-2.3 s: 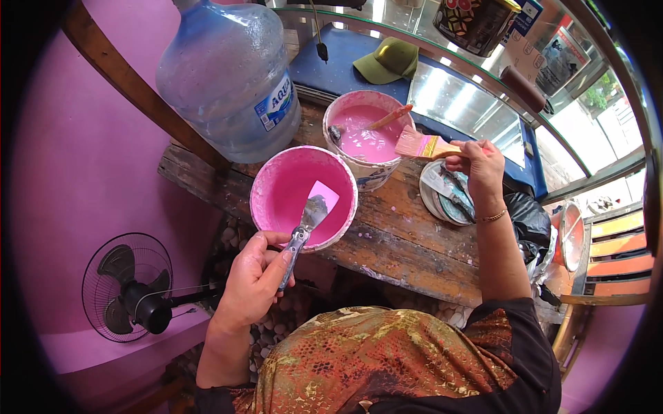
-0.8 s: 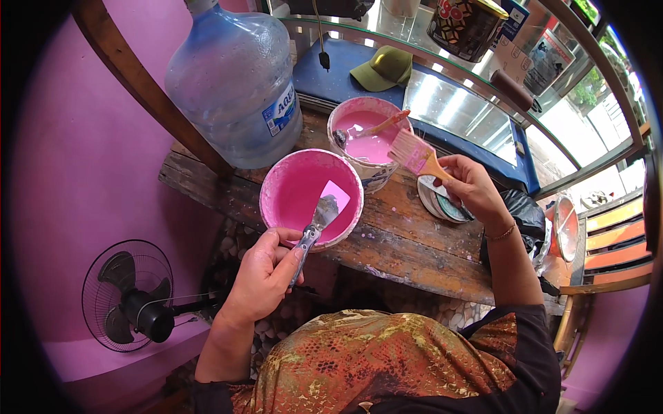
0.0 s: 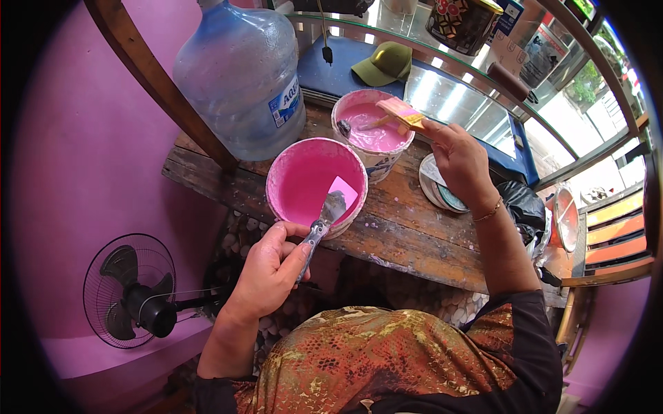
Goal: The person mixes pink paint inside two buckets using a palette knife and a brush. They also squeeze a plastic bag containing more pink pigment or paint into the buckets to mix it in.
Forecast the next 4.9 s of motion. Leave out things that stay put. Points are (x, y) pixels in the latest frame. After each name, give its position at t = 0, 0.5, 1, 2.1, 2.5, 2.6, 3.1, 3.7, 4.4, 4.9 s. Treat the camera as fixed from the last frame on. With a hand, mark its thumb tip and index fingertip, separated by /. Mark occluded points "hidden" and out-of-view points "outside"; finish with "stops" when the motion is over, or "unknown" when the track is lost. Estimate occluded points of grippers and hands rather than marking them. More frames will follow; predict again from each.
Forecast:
metal putty knife: (325, 219) (331, 223) (326, 226) (316, 223) (295, 206) (290, 210) (304, 212) (299, 215) (281, 209) (289, 216)
wooden paintbrush with yellow band: (411, 119) (411, 144) (408, 132) (411, 132) (398, 137) (367, 176) (325, 182) (316, 186) (326, 218) (329, 185)
left hand: (308, 248)/(309, 239) (311, 252)/(313, 242) (309, 253)/(311, 243) (299, 251)/(300, 240) (285, 248)/(285, 235) (285, 250)/(284, 239) (298, 247)/(294, 238) (287, 251)/(283, 243) (269, 245)/(260, 232) (269, 253)/(265, 237)
right hand: (437, 149)/(425, 128) (432, 165)/(422, 143) (430, 163)/(419, 147) (426, 150)/(419, 159) (425, 172)/(419, 152) (411, 211)/(398, 183) (365, 216)/(358, 194) (347, 217)/(343, 194) (369, 252)/(355, 221) (360, 203)/(352, 187)

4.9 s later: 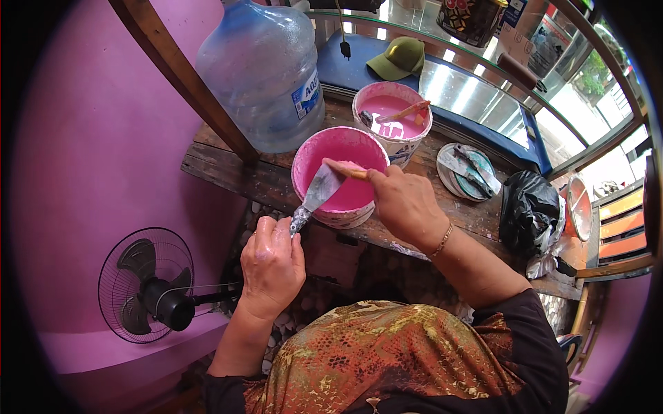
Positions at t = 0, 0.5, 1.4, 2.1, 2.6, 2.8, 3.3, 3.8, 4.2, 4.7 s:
metal putty knife: (313, 201) (320, 203) (355, 106) (367, 114) (372, 118) stops
wooden paintbrush with yellow band: (350, 172) (347, 171) (360, 186) (358, 193) (362, 184) (364, 161) (372, 181) (375, 182) (371, 181) (363, 181)
left hand: (294, 237)/(290, 221) (295, 241)/(292, 224) (320, 127)/(319, 115) (379, 121)/(375, 114) (365, 93)/(357, 79) (286, 130)/(281, 119) (274, 215)/(284, 219) (282, 163)/(304, 173) (280, 167)/(301, 179) (289, 162)/(297, 168)
right hand: (380, 188)/(372, 173) (376, 187)/(374, 180) (383, 208)/(385, 195) (379, 215)/(377, 201) (385, 210)/(381, 193) (395, 191)/(390, 172) (403, 194)/(398, 185) (401, 204)/(398, 194) (399, 208)/(398, 194) (389, 216)/(388, 202)

